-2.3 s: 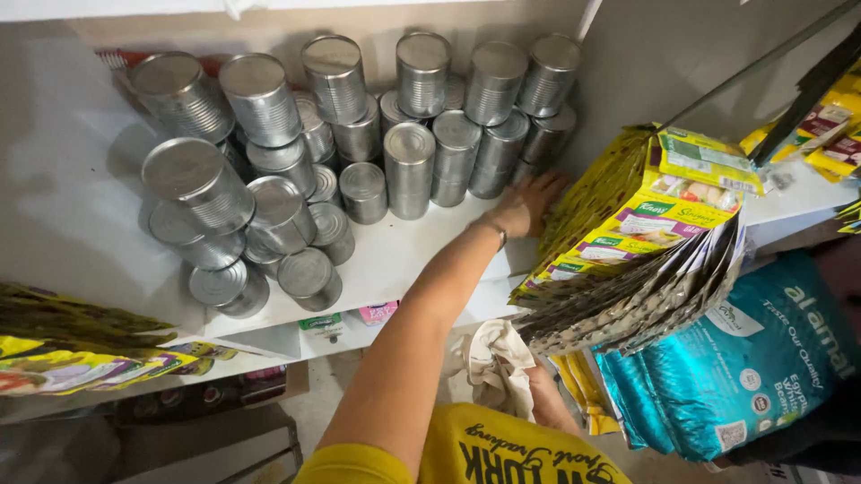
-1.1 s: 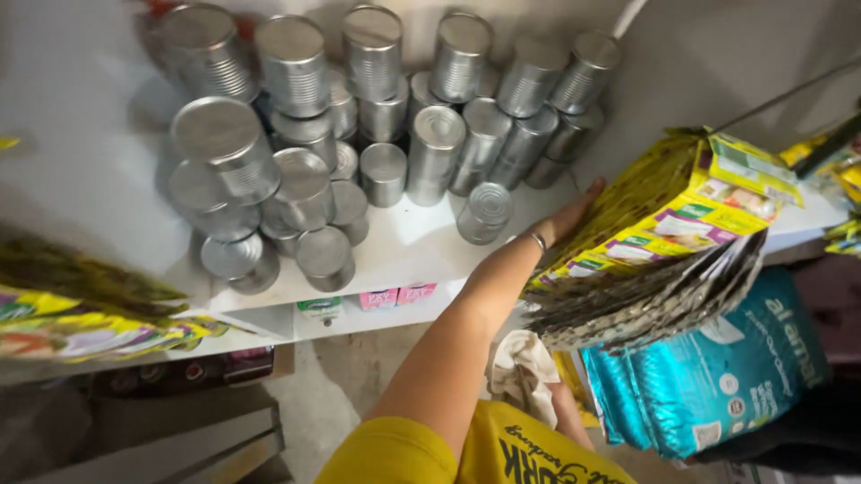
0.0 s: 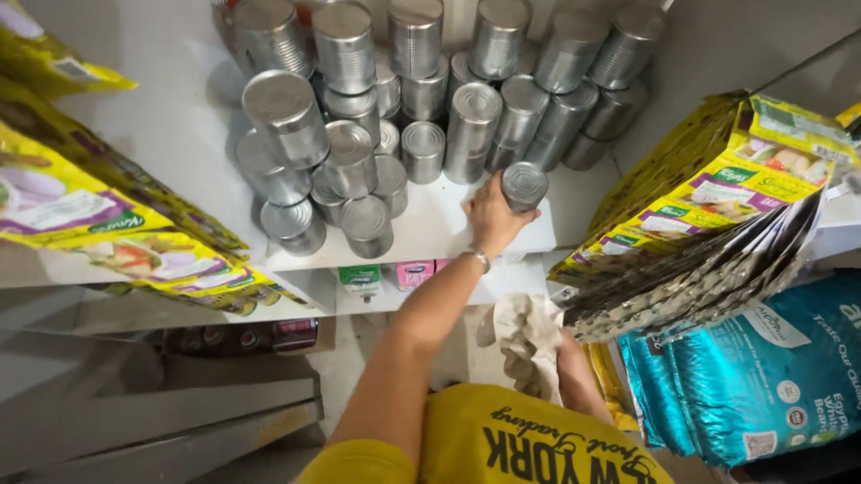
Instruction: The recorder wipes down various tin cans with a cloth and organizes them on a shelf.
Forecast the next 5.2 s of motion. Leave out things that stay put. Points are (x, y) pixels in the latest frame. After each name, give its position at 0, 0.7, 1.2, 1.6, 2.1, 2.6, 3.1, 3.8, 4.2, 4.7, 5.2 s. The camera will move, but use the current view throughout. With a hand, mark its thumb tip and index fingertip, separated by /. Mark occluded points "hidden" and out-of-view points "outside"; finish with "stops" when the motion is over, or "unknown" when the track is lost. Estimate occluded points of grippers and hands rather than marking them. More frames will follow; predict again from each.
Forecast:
off-white cloth: (527, 342) (454, 305) (455, 298) (472, 308) (499, 297) (482, 341) (503, 301) (494, 257) stops
silver tin can: (522, 188) (433, 300) (450, 313) (438, 297) (466, 291) (443, 277) (448, 208) (416, 117) (420, 115) (418, 128) (418, 128)
left hand: (538, 216)/(499, 172) (461, 330)/(417, 282) (473, 350)/(430, 296) (470, 326)/(431, 279) (455, 305)/(463, 293) (459, 303)/(415, 264) (477, 238)/(408, 174) (436, 136)/(388, 88) (437, 142)/(392, 90) (323, 141)/(210, 126) (328, 142)/(236, 124)
right hand: (551, 325)/(527, 321) (474, 330)/(453, 314) (463, 304)/(446, 294) (482, 301)/(472, 276) (499, 268)/(484, 261) (486, 289)/(457, 289) (504, 260)/(489, 263) (498, 220)/(482, 221) stops

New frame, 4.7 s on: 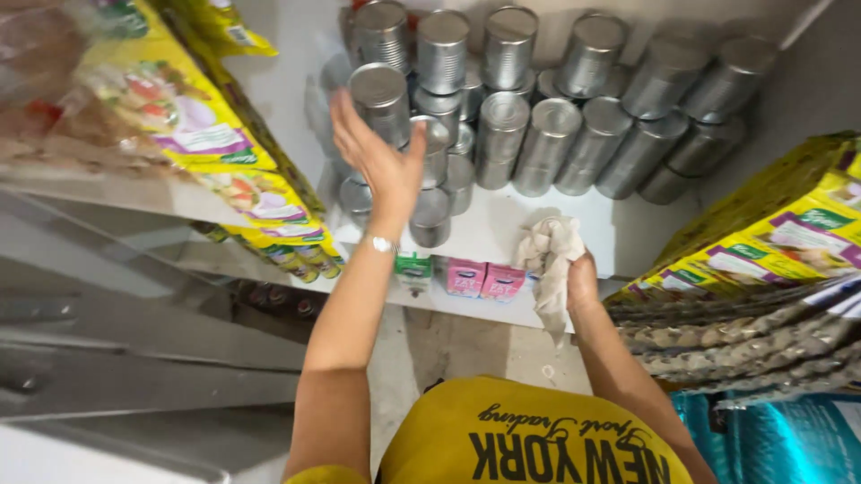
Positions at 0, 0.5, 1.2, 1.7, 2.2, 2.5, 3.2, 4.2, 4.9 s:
off-white cloth: (550, 262) (547, 265) (533, 322) (553, 265) (504, 278) (493, 281) (526, 350) (538, 248) (541, 256)
silver tin can: (381, 102) (388, 99) (512, 253) (501, 270) (497, 290) (490, 290) (517, 277) (520, 76) (542, 77)
left hand: (423, 122)/(339, 90) (426, 125)/(355, 96) (535, 285)/(488, 228) (501, 299)/(485, 246) (501, 319)/(494, 276) (505, 323)/(499, 273) (537, 317)/(505, 249) (543, 112)/(486, 48) (514, 147)/(467, 75)
right hand: (560, 230)/(547, 228) (561, 232)/(548, 227) (546, 263)/(515, 257) (543, 282)/(534, 272) (520, 266)/(514, 240) (515, 282)/(507, 255) (540, 282)/(522, 274) (571, 224)/(557, 233) (574, 228)/(558, 231)

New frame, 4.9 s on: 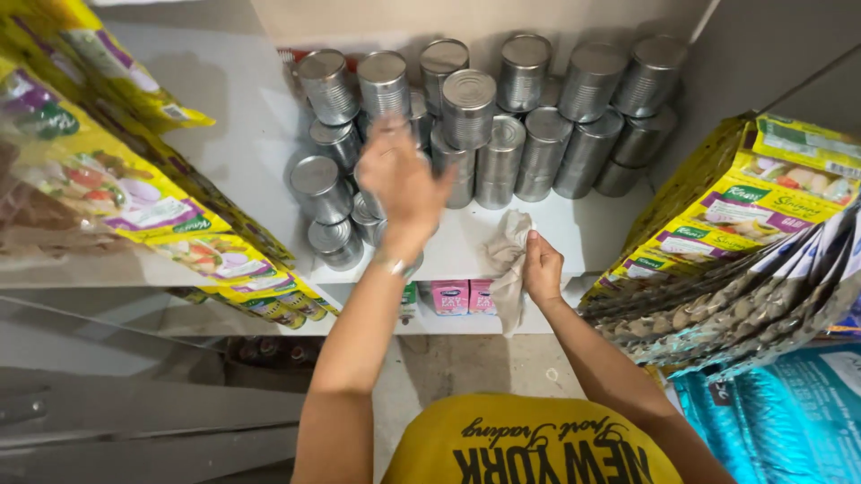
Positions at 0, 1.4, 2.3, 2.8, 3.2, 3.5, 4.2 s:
off-white cloth: (509, 265) (483, 371) (445, 299) (495, 257) (498, 247) (496, 246) (490, 252)
silver tin can: hidden (500, 295) (462, 322) (522, 162) (546, 99) (543, 94) (527, 103)
left hand: (455, 170)/(394, 114) (521, 322)/(485, 263) (484, 348)/(461, 306) (540, 192)/(502, 113) (562, 119)/(532, 66) (558, 107)/(520, 49) (444, 288)/(393, 252)
right hand: (533, 233)/(520, 238) (503, 292)/(482, 291) (462, 323)/(465, 317) (516, 258)/(522, 255) (518, 258)/(523, 249) (517, 259)/(522, 248) (513, 260)/(516, 255)

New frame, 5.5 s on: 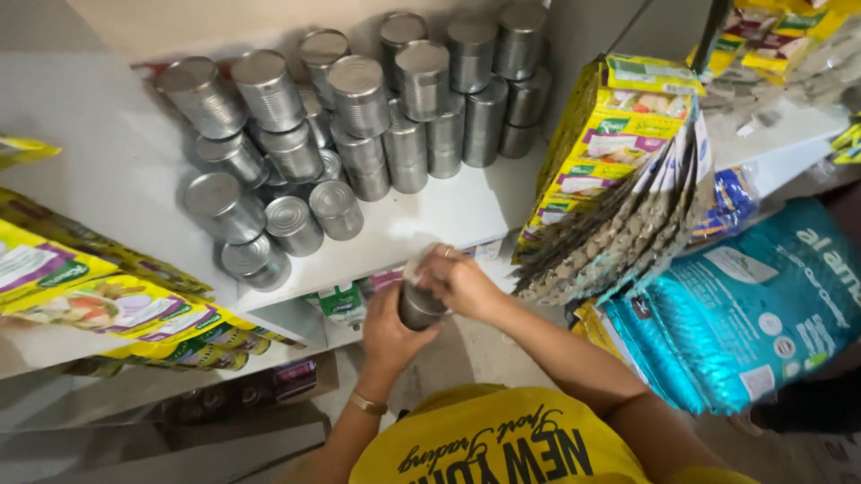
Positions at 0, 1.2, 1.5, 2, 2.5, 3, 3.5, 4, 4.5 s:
off-white cloth: (428, 263) (457, 334) (463, 309) (466, 138) (477, 150) (477, 127) (485, 127) (447, 246) (447, 290)
silver tin can: (421, 304) (421, 281) (403, 248) (388, 235) (388, 233) (388, 235) (388, 232) stops
left hand: (437, 325)/(400, 282) (439, 300)/(409, 274) (430, 266)/(383, 239) (411, 250)/(363, 227) (413, 250)/(363, 225) (411, 251)/(362, 226) (413, 250)/(363, 225) (413, 247)/(365, 225) (393, 261)/(367, 230)
right hand: (433, 284)/(427, 279) (462, 273)/(423, 285) (457, 254)/(454, 261) (477, 96)/(477, 82) (473, 81)/(477, 68) (509, 63)/(518, 56) (519, 62)/(516, 62) (444, 192)/(436, 203) (438, 248)/(433, 231)

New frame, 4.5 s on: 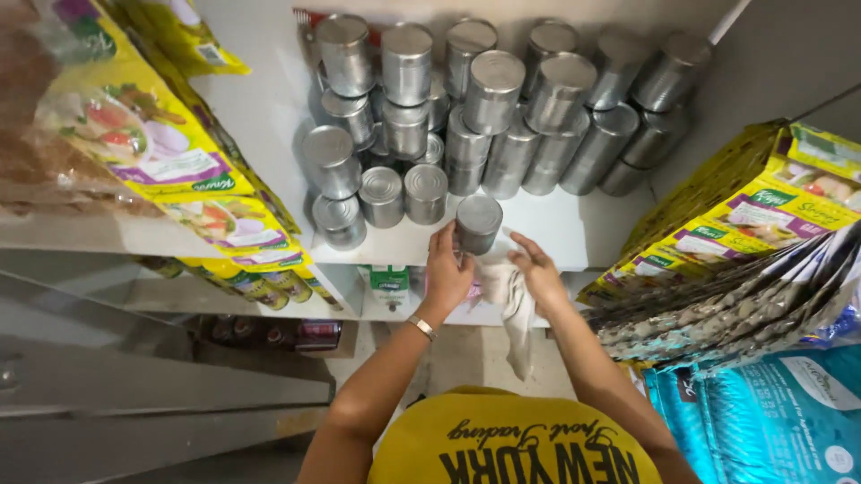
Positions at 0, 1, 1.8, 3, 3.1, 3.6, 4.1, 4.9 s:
off-white cloth: (509, 298) (524, 258) (515, 259) (519, 264) (518, 265) (480, 243) (486, 273) (507, 301)
silver tin can: (478, 223) (541, 195) stops
silver tin can: (425, 194) (430, 189) (491, 194) stops
silver tin can: (331, 161) (331, 161) (331, 161) (334, 164) (347, 174) (468, 275) (472, 292) (483, 288)
left hand: (467, 255)/(452, 219) (446, 205)/(410, 165) (507, 210)/(472, 164) (363, 177)/(302, 159) (374, 187)/(317, 162) (485, 295)/(456, 243) (487, 317)/(462, 263) (489, 282)/(481, 270)
right hand: (512, 256)/(511, 238) (545, 217)/(560, 210) (546, 228)/(538, 230) (545, 227)/(540, 233) (545, 226)/(542, 234) (479, 264)/(477, 249) (484, 287)/(481, 283) (515, 269)/(509, 247)

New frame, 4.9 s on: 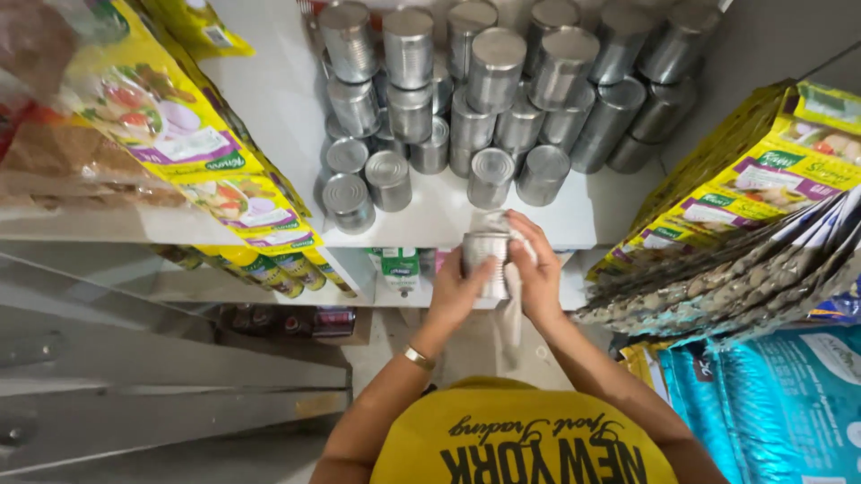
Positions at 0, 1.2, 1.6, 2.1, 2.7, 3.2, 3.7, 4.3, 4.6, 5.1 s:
off-white cloth: (511, 276) (541, 246) (536, 237) (540, 241) (533, 263) (525, 261) (506, 256) (468, 234) (492, 277) (497, 293)
silver tin can: (487, 263) (444, 187) (452, 178) stops
silver tin can: (389, 179) (389, 179) (389, 179) (389, 179) (395, 178) (439, 226) (472, 261) (477, 277) (461, 261) (480, 273)
left hand: (492, 258)/(485, 247) (468, 205)/(427, 176) (470, 200)/(432, 164) (413, 202)/(376, 145) (398, 201)/(373, 153) (460, 251)/(419, 194) (481, 287)/(458, 229) (489, 299)/(470, 242) (482, 281)/(441, 242) (489, 287)/(480, 269)
right hand: (519, 243)/(512, 222) (565, 214)/(567, 195) (548, 206)/(567, 183) (565, 213)/(567, 200) (565, 237)/(550, 223) (535, 247)/(533, 224) (502, 264)/(493, 254) (490, 262)/(486, 255) (500, 258)/(493, 251) (506, 259)/(499, 239)

